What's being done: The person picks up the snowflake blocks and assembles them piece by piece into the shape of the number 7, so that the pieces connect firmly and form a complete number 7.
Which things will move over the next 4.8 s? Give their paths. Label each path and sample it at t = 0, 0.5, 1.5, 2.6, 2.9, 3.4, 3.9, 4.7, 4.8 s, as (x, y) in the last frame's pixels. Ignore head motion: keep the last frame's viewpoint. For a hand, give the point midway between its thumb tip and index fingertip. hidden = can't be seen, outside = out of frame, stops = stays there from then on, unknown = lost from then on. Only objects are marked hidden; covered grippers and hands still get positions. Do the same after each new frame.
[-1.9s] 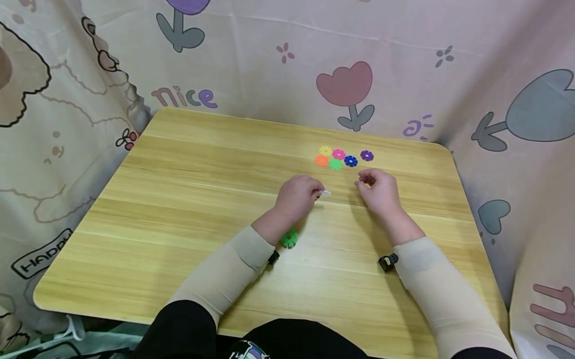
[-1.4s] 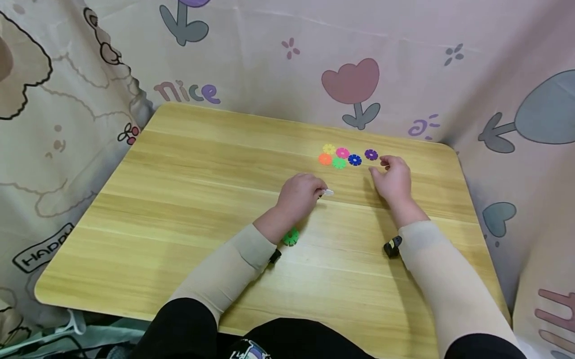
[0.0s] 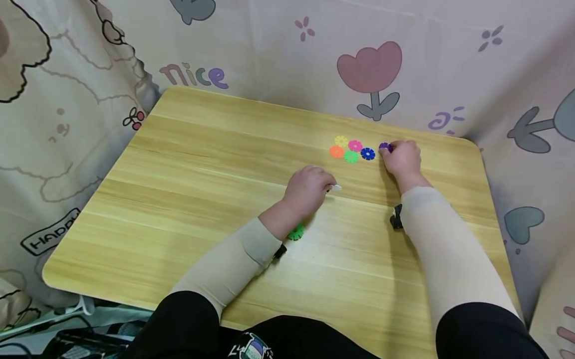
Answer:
purple snowflake block: (385, 148) (387, 148) (385, 157) (369, 177) (365, 180) (356, 187) stops
right hand: (385, 145) (386, 145) (386, 153) (369, 174) (365, 177) (356, 183) stops

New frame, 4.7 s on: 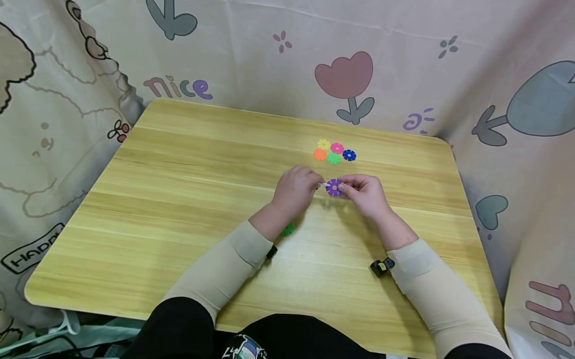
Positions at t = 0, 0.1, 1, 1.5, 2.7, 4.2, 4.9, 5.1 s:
right hand: (334, 183) (334, 183) (334, 183) (332, 182) (342, 173) (345, 153) stops

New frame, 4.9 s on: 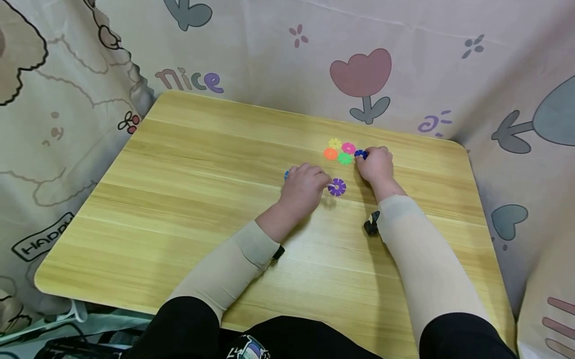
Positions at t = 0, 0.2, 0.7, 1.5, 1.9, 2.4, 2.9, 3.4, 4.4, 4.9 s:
dark blue snowflake block: (361, 154) (361, 154) (364, 155) (360, 162) (359, 166) (355, 171) (353, 175) (350, 179) stops
right hand: (359, 154) (359, 153) (362, 151) (361, 159) (358, 164) (355, 171) (354, 176) (351, 180) (347, 182) (346, 182)

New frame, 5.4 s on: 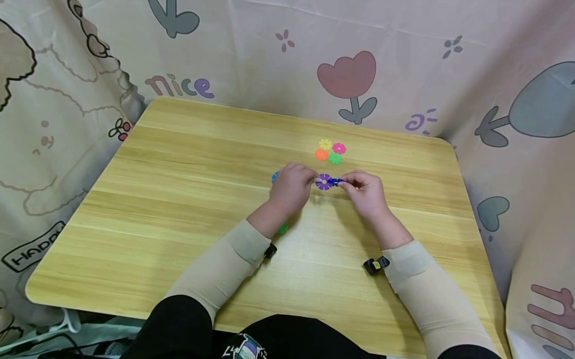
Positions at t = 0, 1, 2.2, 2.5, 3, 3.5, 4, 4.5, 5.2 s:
multicolored snowflake block chain: (288, 190) (281, 182) (273, 183) stops
dark blue snowflake block: (334, 182) (328, 181) (320, 183) stops
right hand: (335, 182) (326, 182) (337, 175) (339, 170) (336, 163) (336, 159) (333, 158) (332, 158) (336, 156)

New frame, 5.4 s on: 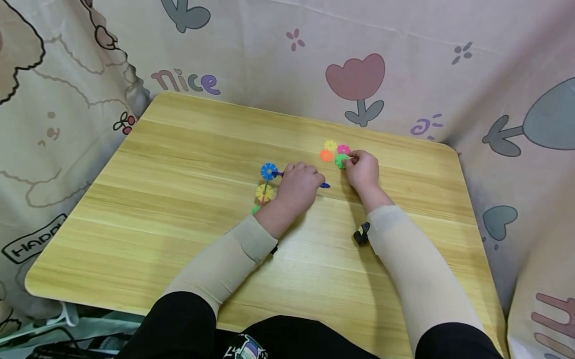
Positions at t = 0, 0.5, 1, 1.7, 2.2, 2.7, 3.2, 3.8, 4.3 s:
light green snowflake block: (342, 161) (343, 162) (343, 165) (343, 175) (339, 178) (336, 181) stops
right hand: (342, 156) (343, 158) (342, 163) (341, 174) (338, 177) stops

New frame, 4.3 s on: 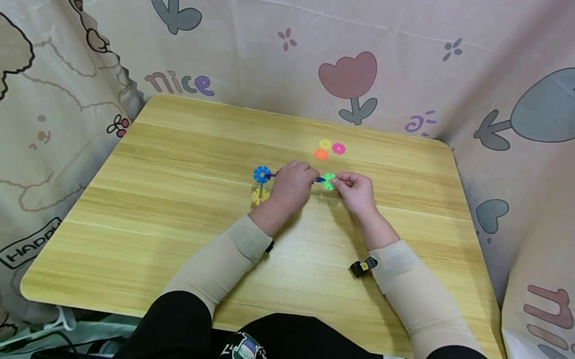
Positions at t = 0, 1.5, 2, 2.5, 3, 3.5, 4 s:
right hand: (329, 179) (340, 167) (339, 161) (341, 157) (340, 150) (337, 146) (334, 147)

